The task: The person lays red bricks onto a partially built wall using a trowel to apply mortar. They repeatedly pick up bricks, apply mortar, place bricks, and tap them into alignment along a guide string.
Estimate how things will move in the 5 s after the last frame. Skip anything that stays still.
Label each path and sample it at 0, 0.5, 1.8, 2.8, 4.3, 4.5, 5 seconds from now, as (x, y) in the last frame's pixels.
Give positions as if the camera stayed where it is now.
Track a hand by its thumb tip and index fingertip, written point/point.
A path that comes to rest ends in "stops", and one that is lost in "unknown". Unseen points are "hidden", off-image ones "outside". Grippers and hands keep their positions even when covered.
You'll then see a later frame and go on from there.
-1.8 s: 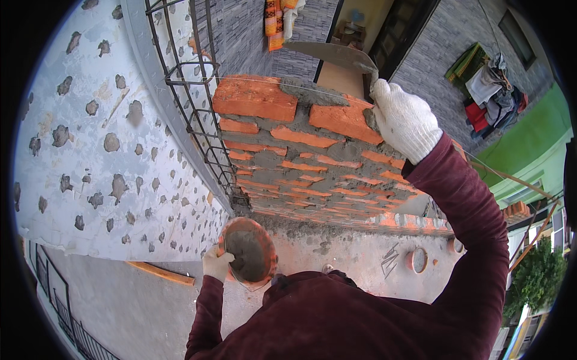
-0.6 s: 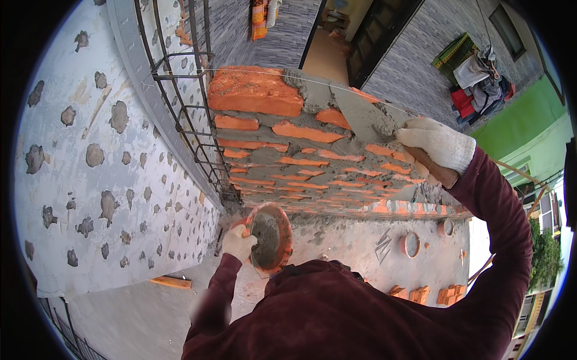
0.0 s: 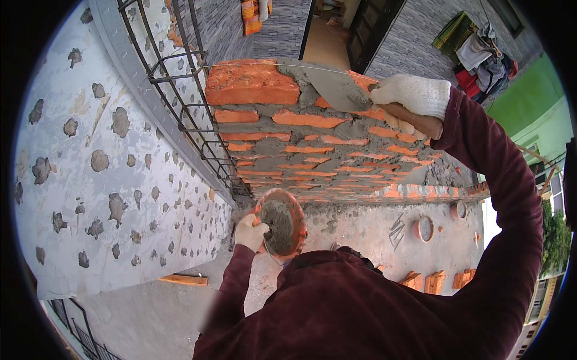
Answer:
steel trowel with wooden handle: (347, 94) (345, 119) (391, 195) (427, 219) (480, 145) (482, 156) (468, 154)
orange mortar bucket: (279, 224) (280, 217) (393, 211) (376, 231) (354, 223) (357, 224) (373, 217)
left hand: (266, 226)/(256, 229) (265, 221)/(256, 225) (384, 200)/(377, 200) (357, 240)/(354, 243) (340, 227)/(336, 230) (342, 227)/(337, 230) (360, 226)/(358, 227)
right hand: (379, 102)/(376, 104) (380, 161)/(382, 142) (409, 210)/(404, 207) (452, 226)/(444, 223) (489, 162)/(487, 168) (494, 170)/(491, 176) (482, 166)/(475, 172)

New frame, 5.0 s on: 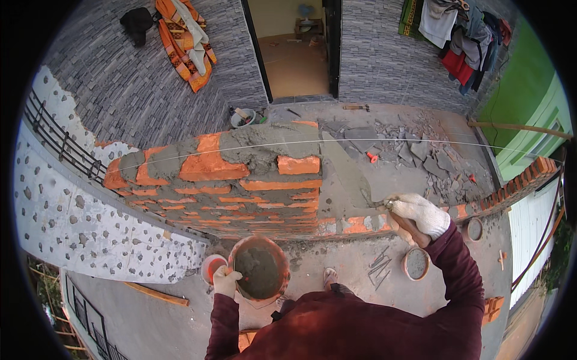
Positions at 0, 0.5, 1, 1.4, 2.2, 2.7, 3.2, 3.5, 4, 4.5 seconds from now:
steel trowel with wooden handle: (353, 184) (359, 197) (255, 269) (272, 276) (252, 288) (231, 274) (195, 101) (220, 102) (234, 176) (226, 259)
orange mortar bucket: (259, 268) (259, 270) (237, 279) (233, 296) (232, 271) (222, 269) (215, 280) (218, 294) (215, 293) (209, 276)
left hand: (239, 275)/(231, 276) (233, 274)/(225, 277) (217, 268)/(205, 268) (221, 279)/(209, 277) (199, 276)/(195, 280) (191, 269)/(187, 272) (198, 277)/(192, 278) (201, 294)/(197, 295) (199, 293)/(195, 294) (186, 271)/(179, 274)
right hand: (393, 201)/(384, 214) (392, 230)/(387, 215) (289, 275)/(283, 269) (302, 291)/(302, 283) (291, 300)/(294, 296) (273, 297)/(279, 292) (247, 162)/(250, 135) (277, 157)/(267, 137) (266, 226)/(277, 220) (270, 269)/(261, 260)

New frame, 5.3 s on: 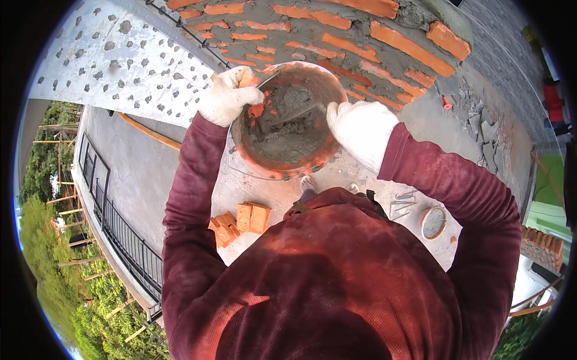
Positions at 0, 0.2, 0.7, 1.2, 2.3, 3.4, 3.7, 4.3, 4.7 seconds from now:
steel trowel with wooden handle: (299, 113) (297, 120) (321, 141) (306, 145) outside (351, 11) outside (315, 88) (334, 108)
orange mortar bucket: (290, 119) (288, 116) (305, 117) (318, 112) (247, 103) (251, 133) (251, 134) (273, 104) (320, 120)
left hand: (261, 95)/(248, 92) (261, 91)/(247, 88) (287, 95)/(272, 89) (289, 96)/(273, 96) (231, 94)/(222, 96) (235, 131)/(237, 127) (237, 130)/(240, 126) (253, 86)/(245, 90) (307, 88)/(288, 89)
right hand: (346, 124)/(341, 107) (342, 132)/(337, 116) (352, 169)/(356, 170) (336, 182)/(343, 184) outside (360, 61)/(365, 70) (348, 57)/(364, 59) (354, 128)/(355, 115) (375, 140)/(371, 125)

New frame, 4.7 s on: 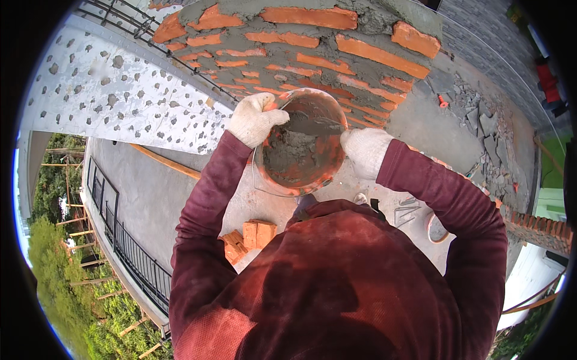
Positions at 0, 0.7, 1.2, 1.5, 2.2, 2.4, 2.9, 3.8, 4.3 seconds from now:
steel trowel with wooden handle: (316, 127) (344, 181) (410, 67) outside (394, 31) (434, 55) (460, 77) (347, 167) (369, 193)
orange mortar bucket: (300, 141) (346, 153) (286, 135) (280, 139) (279, 146) (280, 144) (301, 145) (335, 168) (378, 178)
left hand: (285, 112)/(268, 114) (329, 126)/(308, 134) (254, 119)/(243, 132) (261, 126)/(249, 135) (264, 132)/(253, 138) (263, 134)/(254, 139) (274, 135)/(268, 141) (312, 146)/(296, 156) (365, 162)/(342, 173)
right hand: (358, 154)/(353, 140) (383, 198)/(382, 202) (478, 142)/(454, 137) (460, 50)/(456, 24) (417, 94)/(423, 95) (454, 118)/(453, 126) (495, 130)/(484, 127) (390, 180)/(381, 164) (409, 201)/(400, 195)

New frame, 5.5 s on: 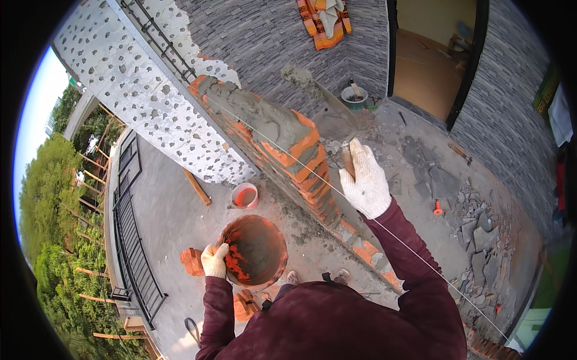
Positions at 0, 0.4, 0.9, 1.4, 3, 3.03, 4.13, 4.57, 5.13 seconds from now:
steel trowel with wooden handle: (334, 117) (338, 142) (308, 127) (348, 101) (237, 123) (235, 119) (210, 105) (210, 108) (214, 112)
orange mortar bucket: (252, 251) (249, 258) (250, 252) (255, 247) (246, 196) (247, 197) (251, 187) stops
left hand: (226, 244)/(219, 253) (220, 254)/(213, 263) (218, 250)/(215, 248) (224, 238)/(217, 246) (240, 189)/(243, 186) (240, 191)/(244, 187) (246, 183)/(247, 180) stops
right hand: (345, 174)/(353, 143) (360, 191)/(362, 166) (335, 161)/(334, 139) (366, 161)/(371, 139) (217, 131)/(230, 140) (213, 129)/(226, 139) (179, 111)/(190, 119) (177, 117)/(183, 121) (180, 125)/(192, 121)

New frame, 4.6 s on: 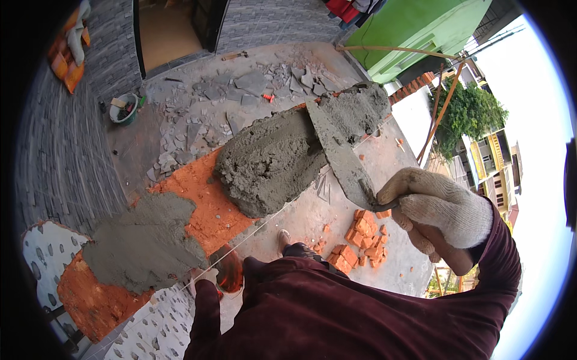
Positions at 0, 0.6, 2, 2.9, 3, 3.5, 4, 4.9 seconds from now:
steel trowel with wooden handle: (350, 171) (337, 176) (248, 88) (403, 139) (339, 190) (352, 126) (368, 150) (263, 315)
orange mortar bucket: (228, 269) (225, 265) (219, 270) (212, 275) (215, 277) (223, 281) (250, 282) (264, 337)
left hand: (213, 270)/(206, 271) (214, 268)/(206, 267) (212, 276)/(205, 271) (208, 283)/(201, 282) (208, 285)/(201, 283) (214, 294)/(212, 297) (236, 307)/(237, 313) (237, 349)/(229, 355)
right hand: (410, 221)/(397, 216) (405, 219)/(386, 202) (346, 65)/(317, 38) (424, 187)/(429, 162) (379, 219)/(382, 194) (371, 158)/(372, 150) (378, 180)/(375, 169) (300, 291)/(282, 290)

